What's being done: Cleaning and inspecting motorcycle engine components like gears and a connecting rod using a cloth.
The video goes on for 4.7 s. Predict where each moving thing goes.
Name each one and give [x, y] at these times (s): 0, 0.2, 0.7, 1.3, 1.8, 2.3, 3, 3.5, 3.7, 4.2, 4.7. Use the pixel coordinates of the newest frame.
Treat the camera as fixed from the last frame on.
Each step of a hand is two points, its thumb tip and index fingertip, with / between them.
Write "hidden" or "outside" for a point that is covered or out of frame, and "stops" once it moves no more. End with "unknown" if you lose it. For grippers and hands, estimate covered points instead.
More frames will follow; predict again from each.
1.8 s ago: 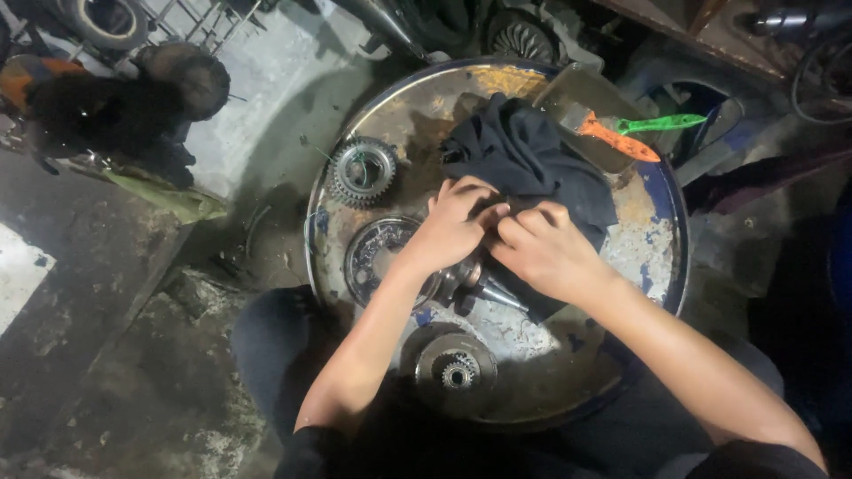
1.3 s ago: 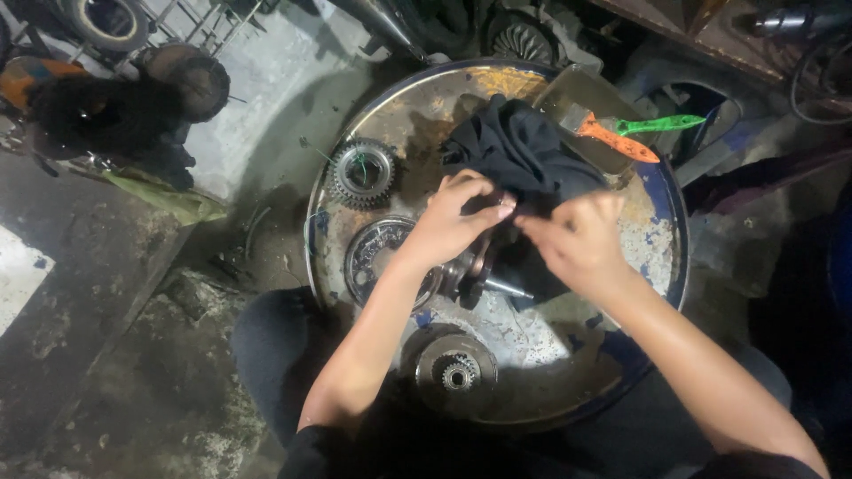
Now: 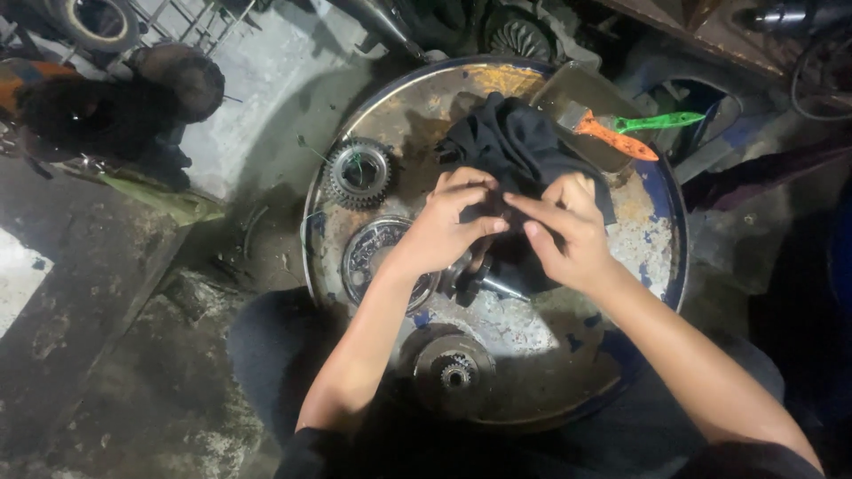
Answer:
black cloth: [527, 166] [525, 166] [525, 167] [527, 169] [526, 169] [523, 169] [524, 170] [524, 172] [519, 177] [517, 181] [509, 182]
left hand: [507, 226]/[490, 218] [505, 229]/[492, 216] [504, 224]/[487, 208] [502, 221]/[491, 208] [497, 213]/[487, 206] [494, 206]/[481, 201] [493, 199]/[474, 197] [485, 194]/[467, 191] [486, 197]/[471, 194] [437, 259]/[434, 235] [412, 273]/[414, 259]
right hand: [528, 221]/[509, 198] [532, 241]/[510, 204] [534, 252]/[517, 202] [531, 266]/[513, 213] [510, 252]/[501, 230] [495, 253]/[503, 246] [513, 242]/[511, 208] [514, 238]/[522, 230] [538, 232]/[539, 224] [534, 247]/[524, 241] [480, 284]/[479, 269]

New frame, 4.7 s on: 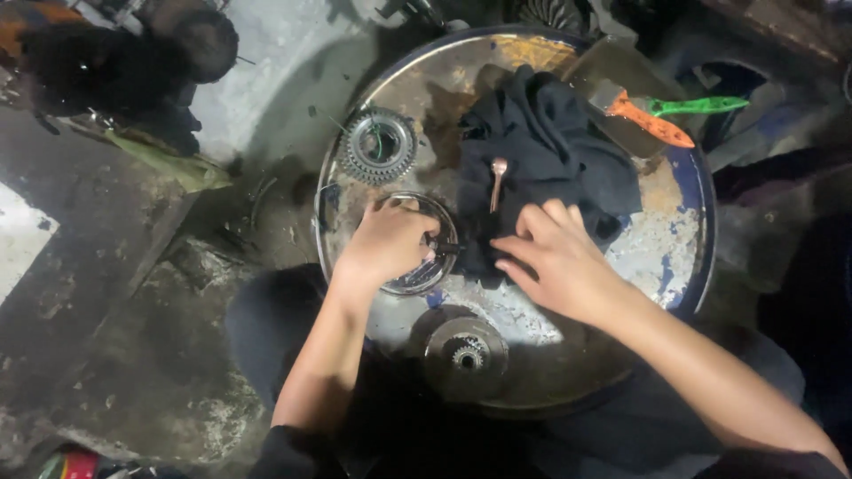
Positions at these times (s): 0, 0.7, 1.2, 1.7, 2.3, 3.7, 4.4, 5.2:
right hand: [503, 268]/[502, 252] [506, 256]/[512, 250] [516, 257]/[525, 256] [551, 277]/[552, 271] [536, 284]/[543, 262] [536, 265]/[547, 267] [524, 272]/[530, 264] [535, 266]/[543, 264]

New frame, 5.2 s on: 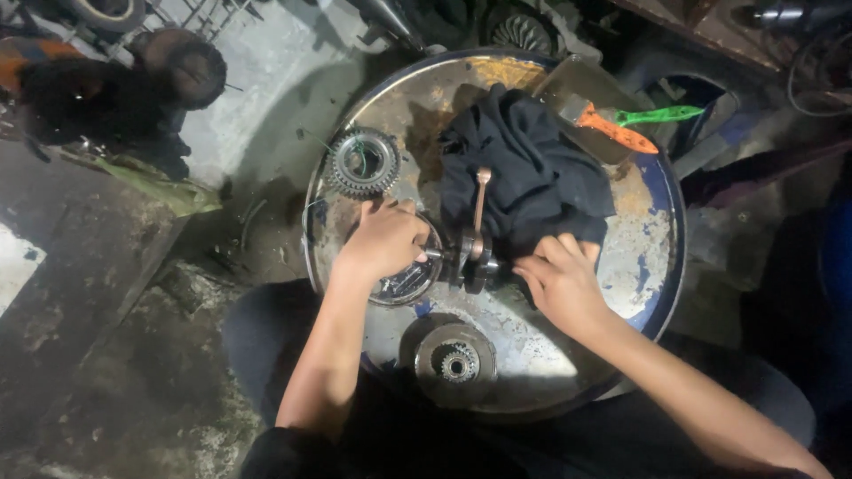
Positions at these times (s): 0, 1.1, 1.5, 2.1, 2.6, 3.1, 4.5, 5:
right hand: [514, 272]/[522, 270] [529, 272]/[540, 278] [500, 266]/[514, 268] [475, 245]/[483, 240] [472, 209]/[482, 209] [481, 184]/[489, 187] [500, 214]/[496, 200] [488, 201]/[492, 200]

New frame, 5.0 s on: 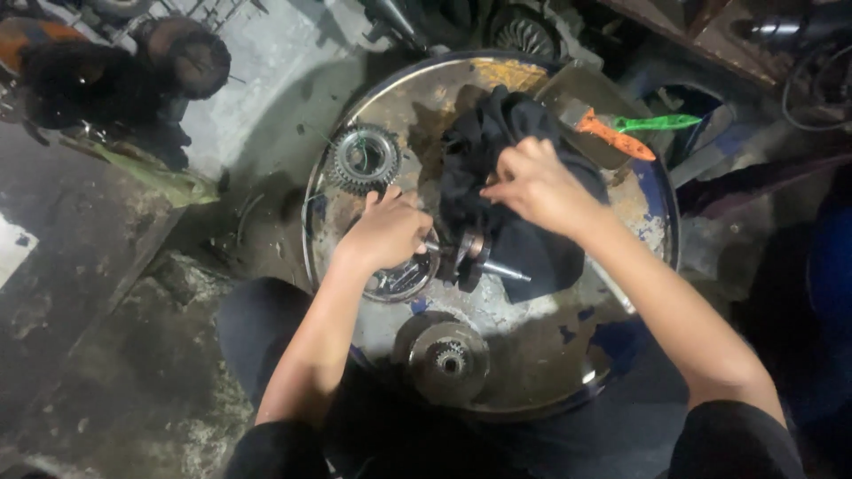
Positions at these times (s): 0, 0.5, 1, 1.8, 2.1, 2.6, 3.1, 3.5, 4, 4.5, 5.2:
left hand: [419, 250]/[416, 243] [420, 252]/[418, 245] [422, 248]/[420, 242] [423, 244]/[426, 239] [428, 226]/[435, 220] [453, 215]/[450, 202] [497, 259]/[490, 236] [494, 252]/[490, 235] [498, 241]/[498, 236] [499, 239]/[493, 239] [486, 248]/[484, 241]
right hand: [488, 199]/[492, 199] [481, 221]/[484, 217] [494, 221]/[490, 219] [494, 221]/[490, 222] [515, 208]/[511, 201] [537, 251]/[536, 239] [524, 252]/[532, 239] [525, 249]/[532, 236] [532, 248]/[536, 236] [581, 224]/[586, 213] [523, 233]/[527, 234]

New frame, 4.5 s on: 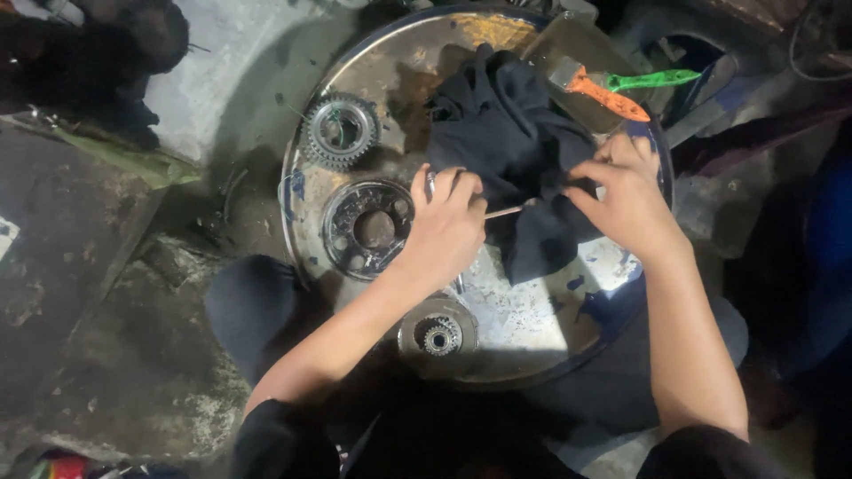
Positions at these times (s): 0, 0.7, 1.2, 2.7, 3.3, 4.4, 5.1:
right hand: [570, 193]/[575, 182] [508, 206]/[512, 207] [496, 215]/[506, 214] [507, 201]/[519, 211] [517, 182]/[516, 178] [556, 192]/[528, 196] [528, 225]/[512, 209]

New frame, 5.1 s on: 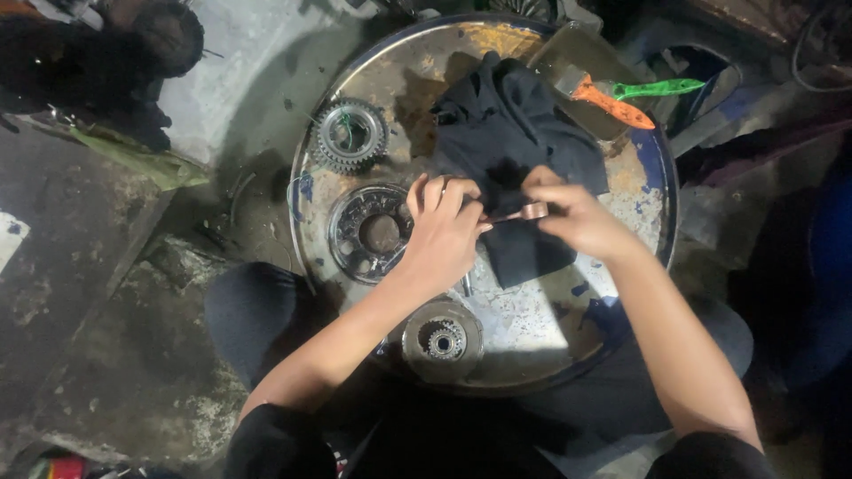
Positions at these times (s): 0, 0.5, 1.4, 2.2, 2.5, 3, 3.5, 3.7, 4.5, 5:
right hand: [535, 228]/[519, 212] [553, 220]/[531, 208] [559, 218]/[536, 201] [540, 230]/[545, 218] [543, 226]/[547, 212] [549, 207]/[523, 203] [528, 236]/[533, 192] [541, 227]/[544, 205] [534, 196]/[549, 199] [519, 209]/[526, 207]

